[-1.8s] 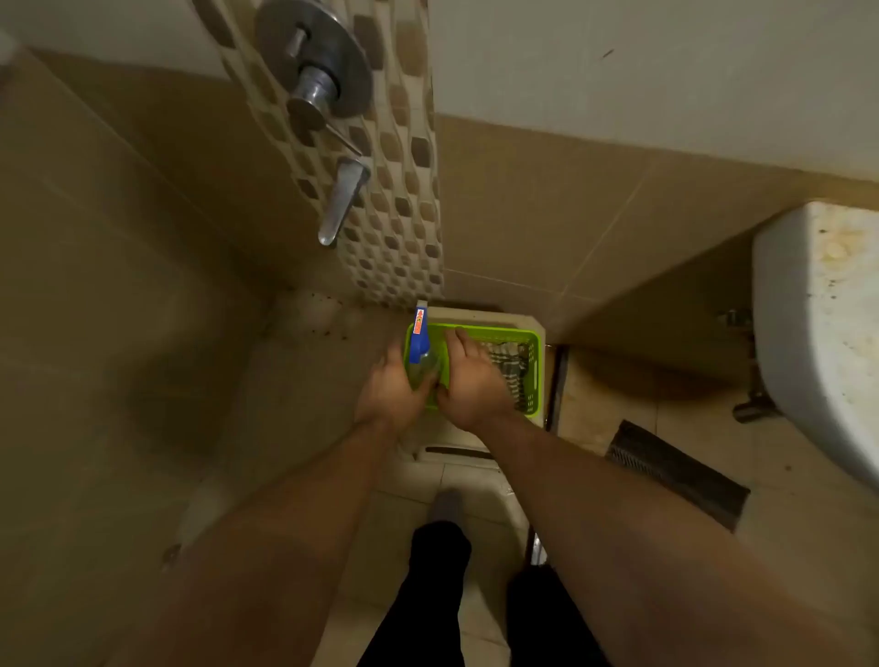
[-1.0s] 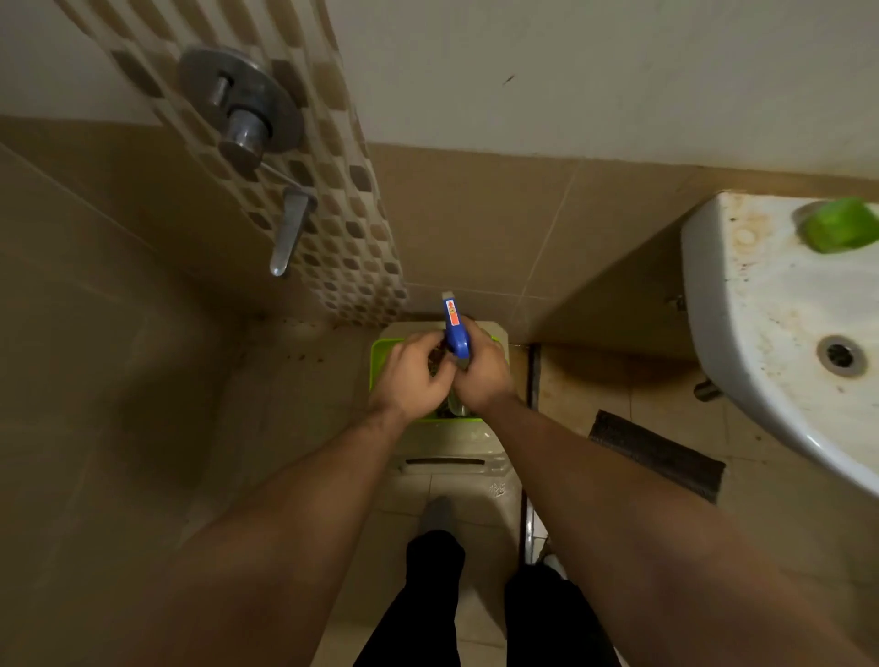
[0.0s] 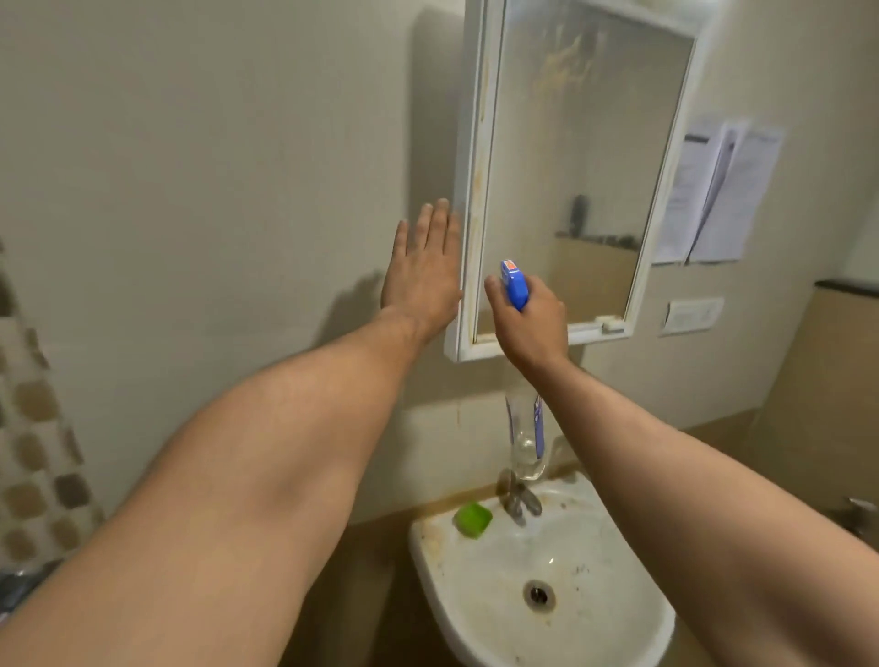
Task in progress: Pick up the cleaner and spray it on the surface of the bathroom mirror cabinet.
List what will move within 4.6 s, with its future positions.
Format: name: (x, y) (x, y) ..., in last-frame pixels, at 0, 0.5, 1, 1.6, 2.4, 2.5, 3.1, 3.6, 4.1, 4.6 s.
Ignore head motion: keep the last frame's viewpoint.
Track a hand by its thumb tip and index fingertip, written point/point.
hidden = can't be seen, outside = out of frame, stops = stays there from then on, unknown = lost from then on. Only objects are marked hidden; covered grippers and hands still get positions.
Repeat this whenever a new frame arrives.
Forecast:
clear spray bottle with blue nozzle: (523, 378) (559, 247) (543, 275) (538, 418) (626, 139) (625, 133) (726, 168) (737, 196) (718, 265) (690, 366)
left hand: (461, 285)/(447, 211) (480, 217)/(479, 109) (472, 223)/(465, 126) (470, 294)/(466, 211) (526, 50)/outside (523, 55)/outside (581, 75)/outside (613, 120)/(600, 56) (603, 215)/(590, 166) (596, 295)/(586, 247)
right hand: (495, 276)/(505, 310) (542, 130)/(548, 169) (514, 158)/(515, 189) (495, 339)/(506, 368) (582, 10)/(590, 41) (583, 6)/(589, 40) (717, 48)/(721, 81) (729, 90)/(745, 78) (701, 172)/(713, 162) (661, 288)/(665, 279)

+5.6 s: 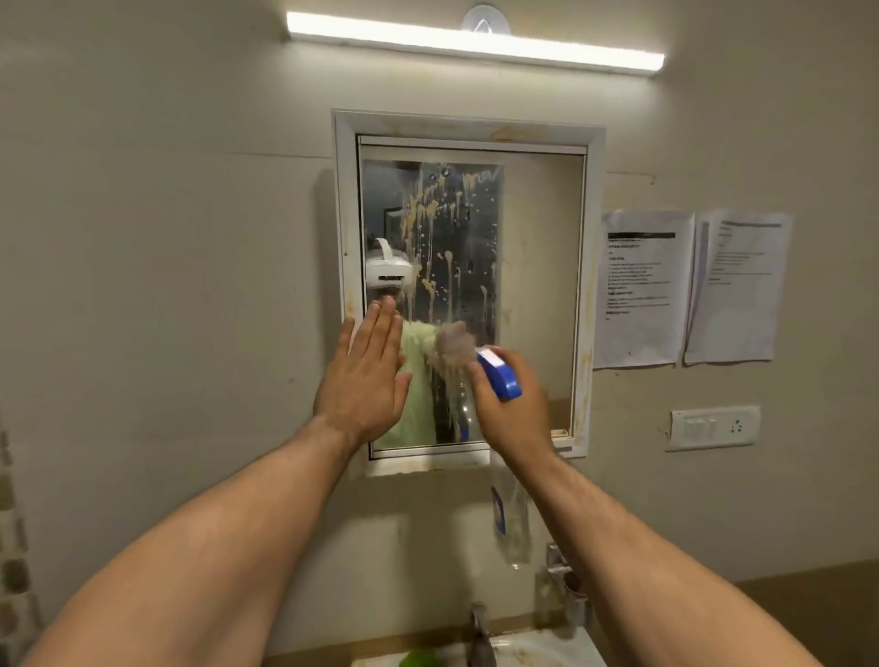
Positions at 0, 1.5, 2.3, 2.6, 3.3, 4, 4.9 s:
clear spray bottle with blue nozzle: (507, 463) (702, 557) (667, 566) (623, 533) (501, 378) (464, 442) (477, 610)
mirrored cabinet door: (471, 297) (458, 289) (473, 312) (389, 319) (329, 333) (279, 322) (279, 322)
left hand: (408, 365)/(393, 310) (577, 459)/(564, 427) (533, 486)/(497, 499) (416, 496)/(361, 505) (343, 304)/(310, 195) (282, 414)/(256, 316) (276, 504)/(241, 410)
right hand: (472, 361)/(479, 354) (627, 465)/(631, 457) (609, 428)/(607, 422) (558, 380)/(570, 381) (454, 227)/(462, 271) (398, 330)/(405, 351) (372, 526)/(383, 545)

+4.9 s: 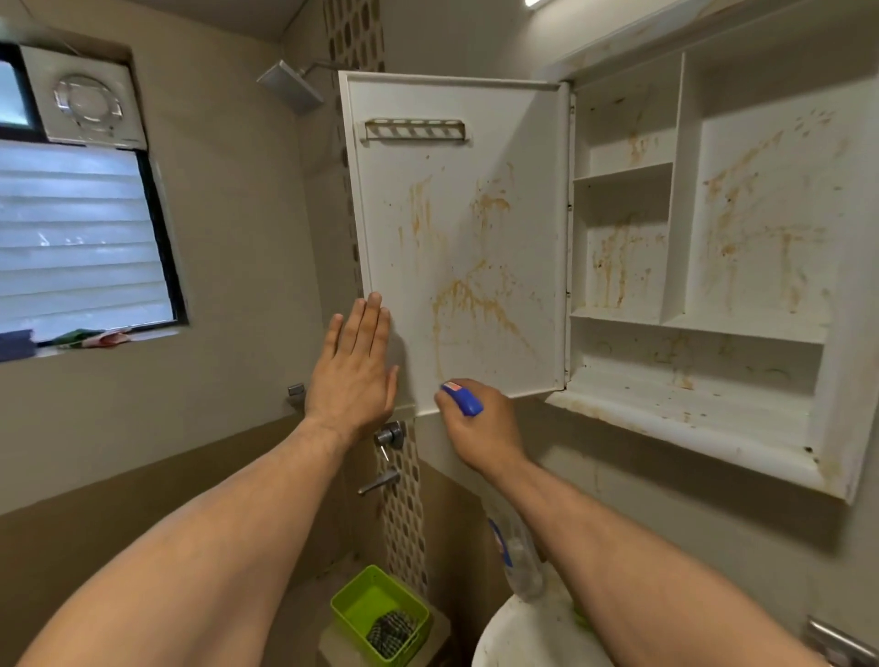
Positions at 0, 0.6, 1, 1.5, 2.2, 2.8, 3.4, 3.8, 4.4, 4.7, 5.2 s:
clear spray bottle with blue nozzle: (497, 498) (802, 329) outside (868, 102) outside (873, 550) (714, 602) (615, 524) (688, 514) (709, 462) (796, 287)
left hand: (397, 360)/(375, 302) (606, 287)/(600, 220) (716, 158)/(672, 85) (659, 176)/(640, 64) (726, 245)/(693, 133) (731, 381)/(726, 299) (643, 435)/(632, 361) (556, 406)/(574, 352) (592, 383)/(602, 382) (611, 349)/(615, 305) (670, 295)/(654, 185)
right hand: (437, 396)/(438, 409) (751, 170)/(749, 199) outside outside outside (858, 375)/(855, 388) (688, 464)/(680, 479) (610, 412)/(603, 426) (680, 390)/(689, 386) (687, 334)/(690, 339) (757, 130)/(761, 146)

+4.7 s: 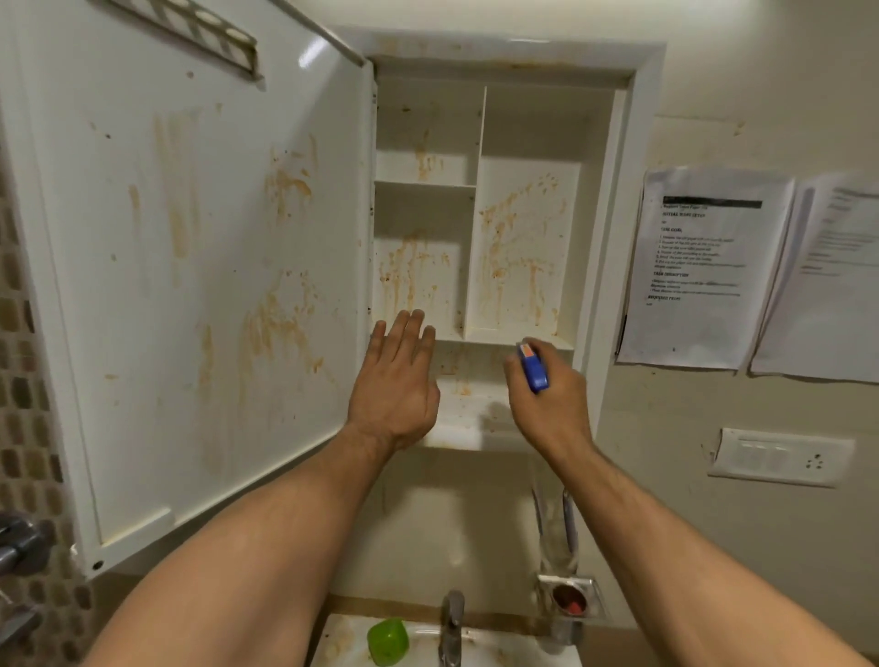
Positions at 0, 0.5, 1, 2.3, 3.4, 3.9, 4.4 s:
clear spray bottle with blue nozzle: (548, 468) (593, 313) (567, 374) (484, 385) (483, 523) (399, 453) (440, 583)
mirrored cabinet door: (220, 268) (220, 268) (220, 268) (220, 268) (220, 268) (220, 268) (256, 237)
left hand: (432, 372)/(425, 324) (469, 314)/(466, 208) (469, 313)/(451, 216) (385, 310)/(389, 243) (371, 437)/(386, 370) (262, 352)/(198, 249) (150, 470)/(71, 449)
right hand: (513, 353)/(511, 357) (564, 181)/(567, 195) (535, 250)/(537, 257) (430, 264)/(440, 282) (432, 396)/(441, 380) (368, 332)/(372, 308) (395, 430)/(397, 399)

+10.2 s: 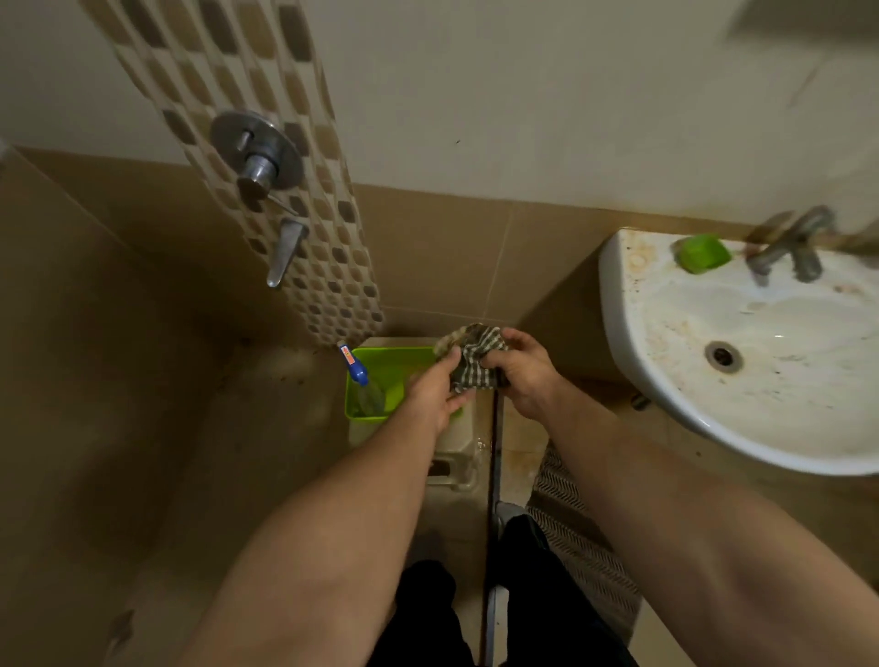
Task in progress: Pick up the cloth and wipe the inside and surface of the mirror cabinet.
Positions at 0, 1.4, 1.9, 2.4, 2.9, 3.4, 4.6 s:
checkered cloth: (475, 358) outside outside outside hidden hidden hidden
left hand: (459, 349)/(461, 362) outside outside unknown
right hand: (480, 366)/(491, 338) outside outside unknown

